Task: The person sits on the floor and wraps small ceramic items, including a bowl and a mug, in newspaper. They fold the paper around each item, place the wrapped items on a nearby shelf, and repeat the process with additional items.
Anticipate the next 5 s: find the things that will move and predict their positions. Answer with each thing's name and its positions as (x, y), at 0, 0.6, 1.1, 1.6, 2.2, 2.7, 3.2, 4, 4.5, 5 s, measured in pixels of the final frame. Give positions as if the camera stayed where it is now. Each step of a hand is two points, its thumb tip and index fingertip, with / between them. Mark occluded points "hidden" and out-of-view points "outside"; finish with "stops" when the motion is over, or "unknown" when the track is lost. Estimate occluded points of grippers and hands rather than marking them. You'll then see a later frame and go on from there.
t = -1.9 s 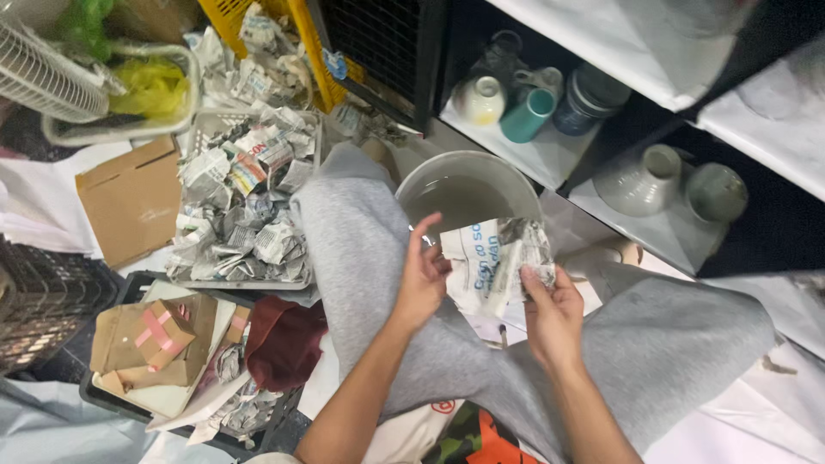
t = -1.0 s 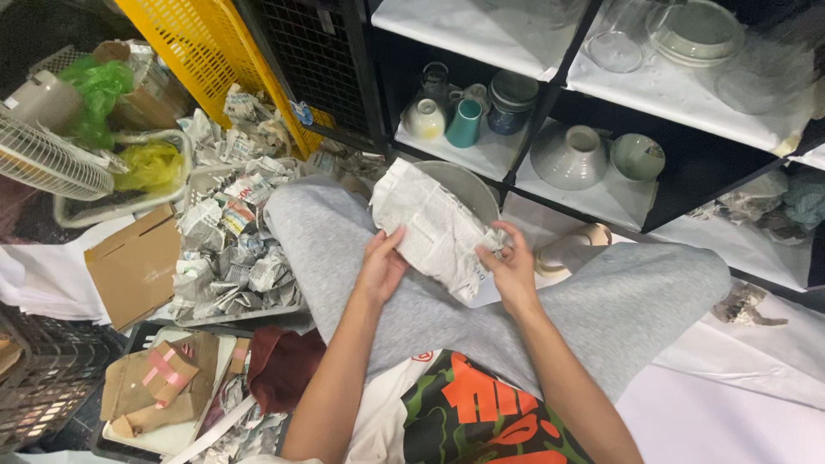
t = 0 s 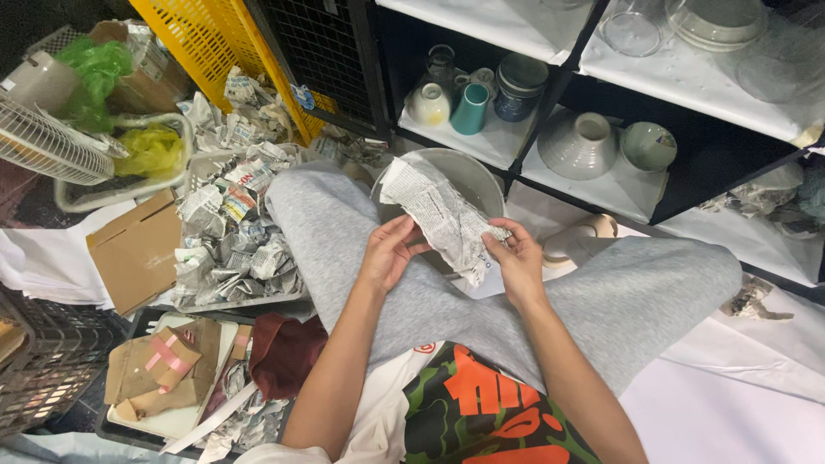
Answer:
newspaper sheet with blue headline: (441, 217) (440, 218) (440, 218) (434, 220) (422, 225) (340, 268) (346, 253) (342, 260) (339, 264) (326, 265)
left hand: (407, 221)/(418, 215) (403, 219)/(413, 215) (408, 224)/(410, 224) (407, 231)/(413, 226) (369, 299)/(364, 291) (327, 337)/(310, 316) (327, 296)/(316, 271) (406, 293)/(390, 256) (414, 314)/(398, 271) (391, 305)/(398, 281)
right hand: (486, 237)/(490, 219) (486, 238)/(491, 223) (490, 234)/(490, 222) (480, 256)/(480, 225) (490, 239)/(500, 228) (375, 270)/(368, 225) (375, 252)/(354, 221) unknown

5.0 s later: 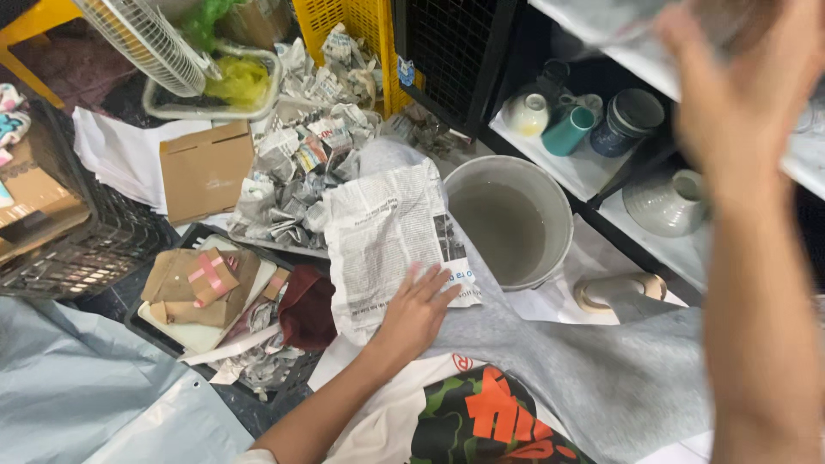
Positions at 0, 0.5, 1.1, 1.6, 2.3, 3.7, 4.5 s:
newspaper sheet with blue headline: (393, 249) (400, 254) (398, 256) (408, 252) (400, 248) (395, 241) (413, 236)
small clear drinking glass: (651, 26) (419, 288) (416, 299) (422, 298) (421, 301) (419, 285) hidden
left hand: (443, 309)/(458, 288) (449, 350)/(467, 337) (371, 327)/(373, 313) (391, 333)/(393, 306) (403, 324)/(402, 311) (389, 294)/(393, 290) (401, 295)/(406, 297)
right hand: (640, 71)/(686, 29) (446, 283)/(445, 265) (449, 288)/(448, 271) (450, 283)/(448, 280) (447, 284)/(441, 281) (474, 274)/(464, 260) (479, 264)/(463, 256)

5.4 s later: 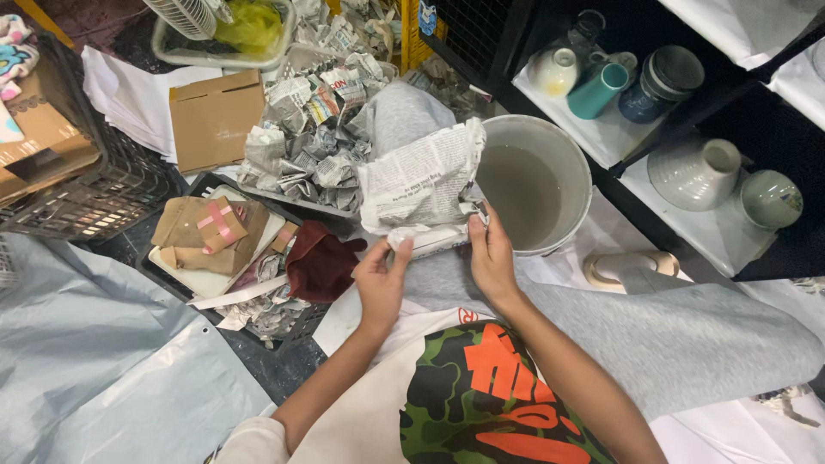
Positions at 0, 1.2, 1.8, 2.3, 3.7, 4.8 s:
newspaper sheet with blue headline: (423, 188) (443, 224) (429, 219) (426, 227) stops
left hand: (407, 245)/(406, 240) (429, 266)/(419, 248) (411, 248)/(407, 220) (389, 233)/(407, 222) (456, 167)/(445, 156) (461, 265)/(482, 242)
right hand: (475, 218)/(479, 197) (477, 219)/(475, 214) (474, 221)/(474, 217) (480, 223)/(481, 207) (468, 223)/(476, 212) (484, 233)/(473, 222)

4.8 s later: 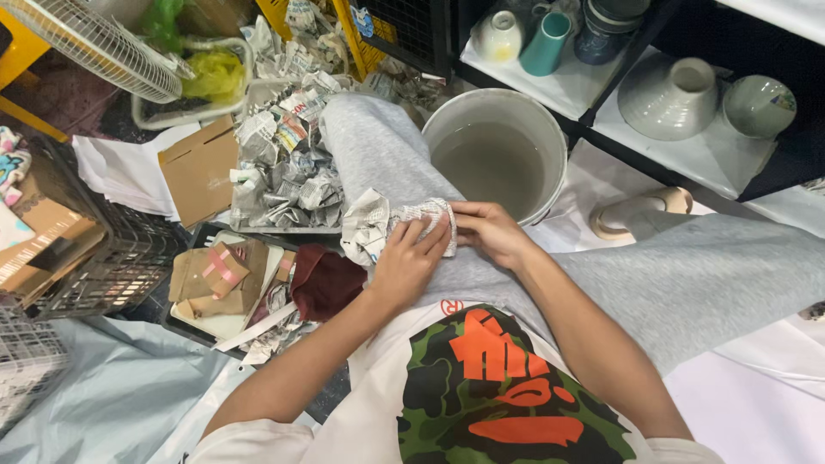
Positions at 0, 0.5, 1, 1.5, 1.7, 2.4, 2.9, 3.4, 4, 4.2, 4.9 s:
left hand: (434, 256)/(448, 228) (432, 269)/(448, 252) (434, 266)/(440, 251) (340, 223)/(341, 175) (352, 253)/(365, 204) (355, 245)/(352, 236) (368, 266)/(371, 247) (382, 252)/(385, 225) (369, 251)/(367, 243) (370, 234)/(354, 229) (379, 233)/(366, 207)
right hand: (455, 218)/(443, 209) (449, 219)/(438, 204) (434, 236)/(423, 209) (432, 236)/(424, 214) (433, 241)/(425, 219) (433, 233)/(425, 213) (433, 234)/(425, 213) (432, 236)/(423, 213) (431, 237)/(423, 212) (429, 241)/(423, 213) (416, 261)/(419, 211)

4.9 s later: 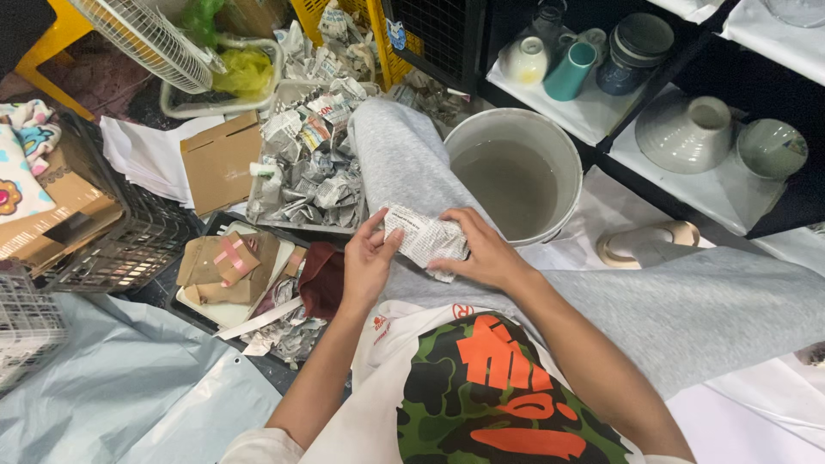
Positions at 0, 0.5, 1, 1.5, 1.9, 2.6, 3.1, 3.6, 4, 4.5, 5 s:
newspaper sheet with blue headline: (425, 240) (422, 238) (432, 233) (449, 237) (431, 256) (455, 258) (465, 228) (479, 256) (475, 223) (482, 258) (505, 223)
left hand: (399, 234)/(388, 209) (405, 239)/(391, 214) (415, 215)/(407, 197) (419, 230)/(430, 209) (421, 252)/(450, 224) (454, 223)/(462, 218) (472, 210)/(478, 186) (484, 265)/(511, 228) (509, 242)/(499, 199) (494, 274)/(525, 229) (550, 249)/(533, 198)
right hand: (434, 264)/(441, 217) (431, 268)/(435, 233) (435, 270)/(437, 240) (442, 270)/(445, 238) (436, 298)/(428, 260) (447, 293)/(435, 260) (444, 276)/(447, 258) (485, 321)/(465, 303) (461, 275)/(456, 243) (468, 321)/(463, 306) (483, 267)/(485, 242)

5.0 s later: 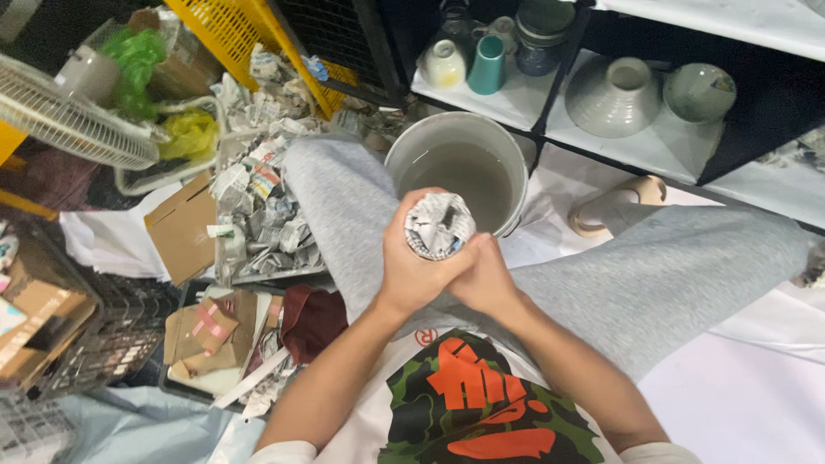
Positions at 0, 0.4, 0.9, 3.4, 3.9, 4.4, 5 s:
newspaper sheet with blue headline: (440, 228) (537, 233) (699, 222) hidden hidden hidden hidden
left hand: (481, 246)/(453, 200) (575, 283)/(584, 226) (753, 234)/(745, 223) (813, 192)/outside (710, 190)/(720, 168) (384, 159)/(386, 138) (283, 210)/(280, 203)
right hand: (437, 273)/(432, 248) (508, 304)/(520, 256) (667, 275)/(699, 247) outside (739, 174)/(744, 165) (468, 198)/(469, 167) (269, 233)/(261, 208)

